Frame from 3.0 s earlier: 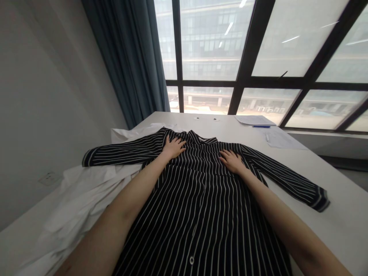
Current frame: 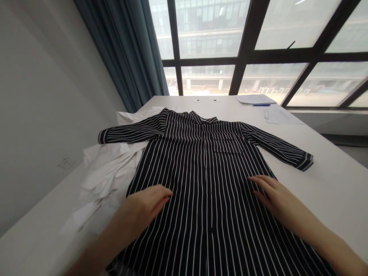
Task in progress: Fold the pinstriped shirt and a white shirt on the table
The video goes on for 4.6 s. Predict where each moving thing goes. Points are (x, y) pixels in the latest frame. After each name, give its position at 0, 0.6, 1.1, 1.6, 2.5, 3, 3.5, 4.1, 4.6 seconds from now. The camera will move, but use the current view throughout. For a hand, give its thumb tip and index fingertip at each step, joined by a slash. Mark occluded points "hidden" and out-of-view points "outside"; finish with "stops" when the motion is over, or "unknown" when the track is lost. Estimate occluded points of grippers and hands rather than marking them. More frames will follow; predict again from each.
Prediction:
left hand: (163, 199)/(168, 197) (175, 239)/(188, 208) (204, 158)/(204, 150) (197, 157)/(196, 147) (204, 166)/(203, 152) unknown
right hand: (257, 194)/(249, 181) (256, 213)/(246, 192) (225, 156)/(221, 147) (228, 154)/(227, 146) (227, 153)/(225, 148) (224, 156)/(220, 150) (226, 154)/(223, 149) (237, 149)/(234, 144) (228, 153)/(224, 149)

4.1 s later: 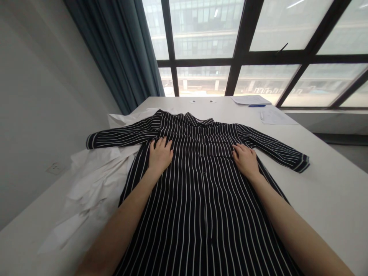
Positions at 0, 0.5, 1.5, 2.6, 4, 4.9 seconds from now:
left hand: (173, 149)/(173, 141) (194, 163)/(196, 154) (150, 153)/(146, 147) (146, 155)/(142, 150) (137, 152)/(139, 148) (140, 155)/(136, 149)
right hand: (233, 151)/(231, 146) (225, 155)/(221, 151) (261, 158)/(262, 159) (257, 162)/(258, 156) (261, 160)/(262, 155) (261, 158)/(261, 156)

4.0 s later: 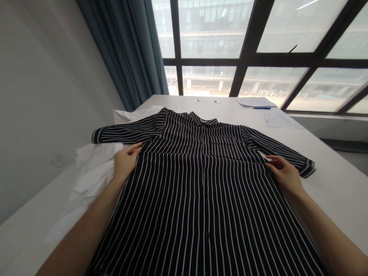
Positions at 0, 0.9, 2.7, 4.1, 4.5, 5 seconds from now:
left hand: (141, 148)/(143, 145) (144, 152)/(140, 146) (144, 154)/(139, 156) (147, 152)/(142, 154) (142, 151)/(142, 149) (143, 148)/(141, 146)
right hand: (265, 163)/(265, 158) (265, 161)/(265, 158) (266, 161)/(265, 157) (262, 162)/(266, 165) (262, 162)/(267, 161) (263, 162)/(270, 163)

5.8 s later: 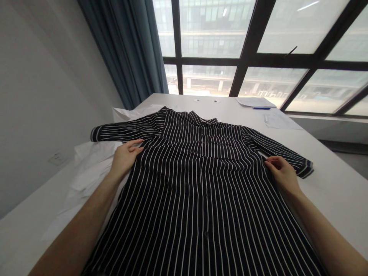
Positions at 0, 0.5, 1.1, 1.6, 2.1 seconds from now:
left hand: (144, 148)/(143, 141) (142, 145)/(143, 140) (143, 146)/(145, 141) (144, 148)/(144, 141) (143, 170)/(137, 156)

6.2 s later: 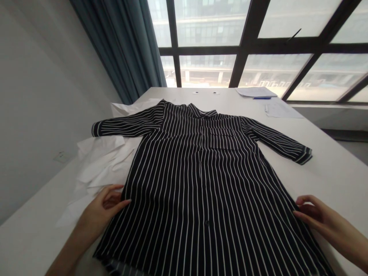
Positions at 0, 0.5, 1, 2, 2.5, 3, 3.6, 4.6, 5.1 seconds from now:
right hand: (292, 211)/(294, 207) (291, 209)/(302, 213) (294, 216)/(297, 215) (305, 222)/(319, 228) (309, 242)/(322, 246) (291, 237)/(287, 231) unknown

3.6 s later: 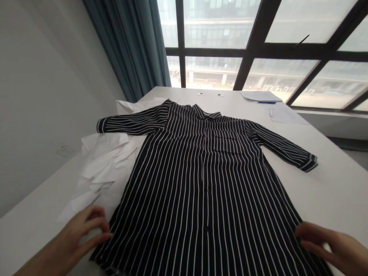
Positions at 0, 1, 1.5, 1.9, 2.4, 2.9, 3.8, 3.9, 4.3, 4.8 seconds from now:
left hand: (108, 224)/(110, 232) (204, 149)/(209, 148) (205, 149)/(209, 142) (206, 147)/(209, 141) (223, 151)/(224, 143) (217, 147)/(218, 139) (173, 125)/(171, 122) (186, 126)/(185, 120) (205, 135)/(203, 128) (207, 137)/(206, 130)

